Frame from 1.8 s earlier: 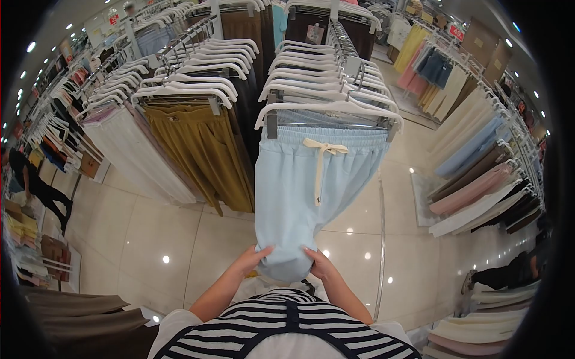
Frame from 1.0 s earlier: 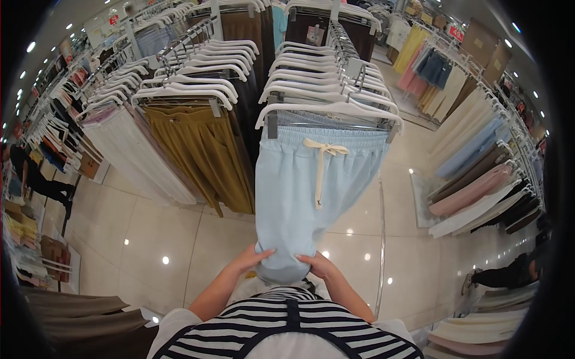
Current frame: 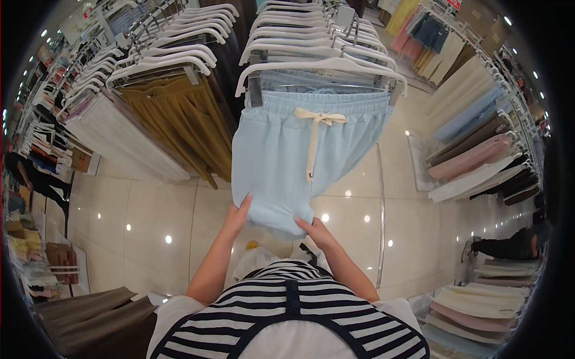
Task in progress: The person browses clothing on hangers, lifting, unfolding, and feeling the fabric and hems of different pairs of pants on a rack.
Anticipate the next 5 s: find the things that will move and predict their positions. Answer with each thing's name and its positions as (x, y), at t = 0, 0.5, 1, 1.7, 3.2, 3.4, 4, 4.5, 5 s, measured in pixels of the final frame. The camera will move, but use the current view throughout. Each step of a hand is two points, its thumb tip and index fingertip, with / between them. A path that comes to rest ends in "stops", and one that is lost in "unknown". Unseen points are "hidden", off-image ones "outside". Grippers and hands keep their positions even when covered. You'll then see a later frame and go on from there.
light blue drawstring pants on a hanger: (298, 155) (302, 150) (305, 148) (301, 144) (310, 127) (307, 123) (314, 113) (314, 112) (310, 115)
left hand: (249, 196)/(248, 192) (276, 173)/(259, 148) (317, 112)/(306, 114) (308, 113)/(310, 116) (312, 182)/(308, 184) (304, 166)/(302, 161) (309, 109)/(314, 109) (311, 120)/(317, 125) (313, 134)/(316, 144)
right hand: (297, 219)/(296, 218) (287, 224)/(288, 223) (284, 222)/(290, 222) (286, 210)/(292, 206) (321, 126)/(315, 122) (318, 119)/(316, 113) (309, 132)/(313, 133) (315, 121)/(318, 117) (325, 110)/(317, 113)

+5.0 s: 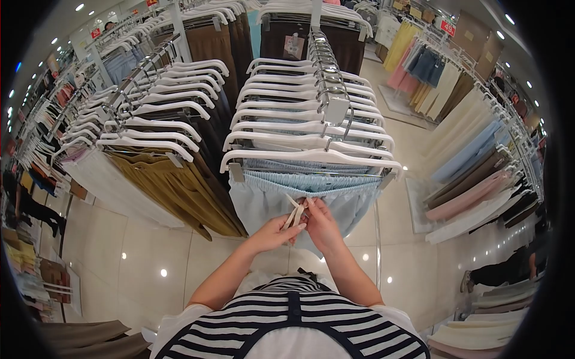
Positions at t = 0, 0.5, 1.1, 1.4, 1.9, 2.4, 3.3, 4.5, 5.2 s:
light blue drawstring pants on a hanger: (298, 203) (298, 202) (298, 207) (299, 207) (298, 206) (300, 208) (295, 222) (290, 240) (288, 251)
left hand: (300, 224)/(303, 233) (296, 225)/(296, 232) (287, 213)/(297, 221) (291, 208)/(298, 215) (263, 209)/(250, 198) (254, 214)/(236, 204) (270, 290)/(270, 282) (254, 327)/(253, 322) (246, 347)/(243, 342)
right hand: (313, 201)/(305, 204) (296, 216)/(299, 212) (310, 203)/(310, 207) (309, 206)/(308, 210) (326, 218)/(334, 210) (347, 223)/(364, 215) (288, 268)/(292, 256) (286, 323)/(289, 310) (285, 341)/(286, 325)

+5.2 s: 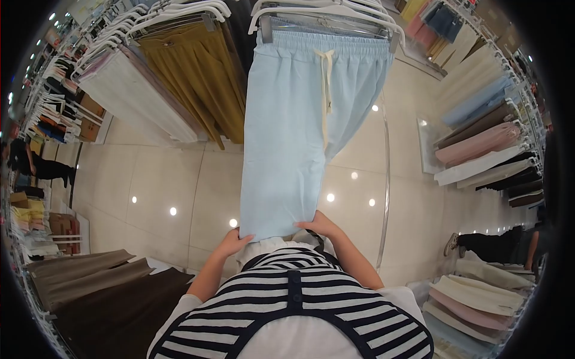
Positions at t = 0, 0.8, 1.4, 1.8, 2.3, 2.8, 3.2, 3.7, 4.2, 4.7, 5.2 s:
left hand: (253, 238)/(250, 234) (262, 232)/(258, 225) (259, 221)/(261, 207) (238, 207)/(252, 196) (244, 194)/(250, 190) (239, 194)/(243, 193) (251, 199)/(252, 190) (259, 209)/(260, 196) (264, 216)/(262, 200) (265, 215)/(269, 200) (276, 211)/(276, 196)
right hand: (297, 226)/(299, 212) (311, 214)/(307, 209) (311, 216)/(306, 207) (327, 212)/(320, 195) (328, 194)/(323, 185) (327, 191)/(318, 190) (304, 213)/(299, 200) (308, 218)/(301, 206) (300, 227)/(297, 212) (319, 207)/(315, 194) (301, 224)/(297, 201)

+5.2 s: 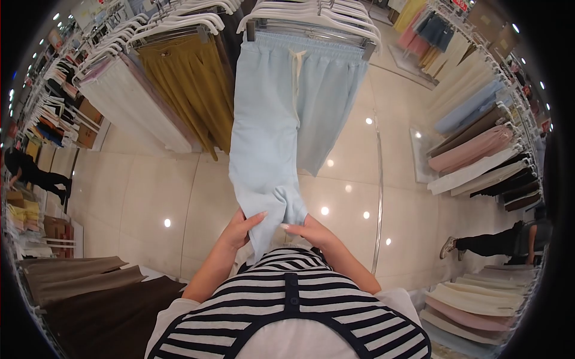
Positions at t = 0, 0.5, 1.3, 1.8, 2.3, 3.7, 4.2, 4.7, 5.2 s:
light blue drawstring pants on a hanger: (286, 124) (290, 117) (286, 123) (287, 123) (287, 123) (286, 118) (276, 117) (280, 113) (283, 108)
left hand: (261, 215)/(262, 200) (268, 218)/(274, 210) (232, 191)/(240, 188) (221, 192)/(231, 189) (231, 214)/(231, 203) (223, 209)/(232, 211) (224, 215)/(233, 212) (230, 194)/(234, 187) (235, 192)/(235, 183)
right hand: (285, 227)/(282, 205) (306, 200)/(296, 192) (313, 198)/(308, 189) (312, 200)/(304, 195) (318, 203)/(315, 194) (334, 203)/(330, 210) (324, 194)/(315, 191) (324, 180)/(319, 178) (328, 181)/(329, 169)

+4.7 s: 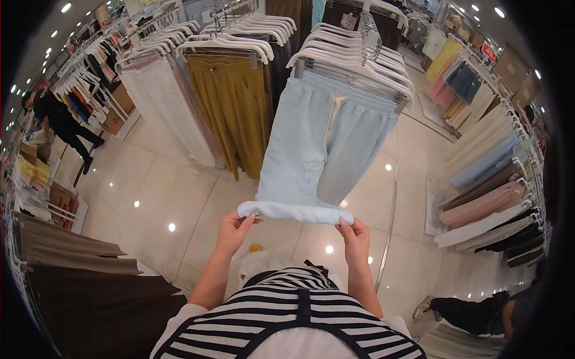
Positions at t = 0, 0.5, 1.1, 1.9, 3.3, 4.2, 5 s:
light blue drawstring pants on a hanger: (314, 153) (318, 149) (322, 148) (300, 130) (290, 128) stops
left hand: (254, 218)/(259, 212) (259, 217)/(261, 209) (258, 209)/(258, 199) (220, 178)/(223, 174) (209, 169)/(211, 165) (206, 161)/(209, 155) (206, 162)/(205, 158)
right hand: (342, 222)/(338, 219) (346, 223)/(349, 212) (346, 236)/(347, 230) (301, 198)/(300, 193) (286, 185)/(285, 183) (283, 182)/(283, 180) (271, 185)/(281, 184)

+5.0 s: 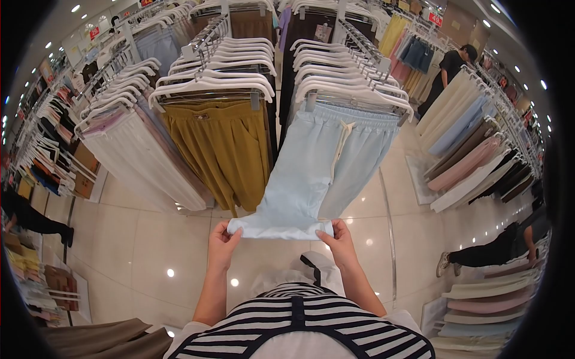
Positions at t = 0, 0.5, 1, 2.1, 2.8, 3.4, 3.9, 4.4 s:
light blue drawstring pants on a hanger: (320, 171) (322, 171) (325, 171) (333, 170) (324, 165) (324, 161) (333, 180) (351, 192)
left hand: (241, 231)/(237, 227) (243, 234)/(236, 230) (251, 237)/(243, 230) (266, 237)/(273, 229) (283, 242)/(282, 238) (295, 261)/(294, 259) (302, 276)/(297, 268) (322, 269)/(328, 270)
right hand: (318, 233)/(326, 229) (320, 236)/(327, 229) (326, 239)/(332, 233) (339, 247)/(345, 240) (372, 190)/(385, 175) (351, 208)/(351, 201) (332, 263)/(334, 253) (359, 273)/(351, 264)

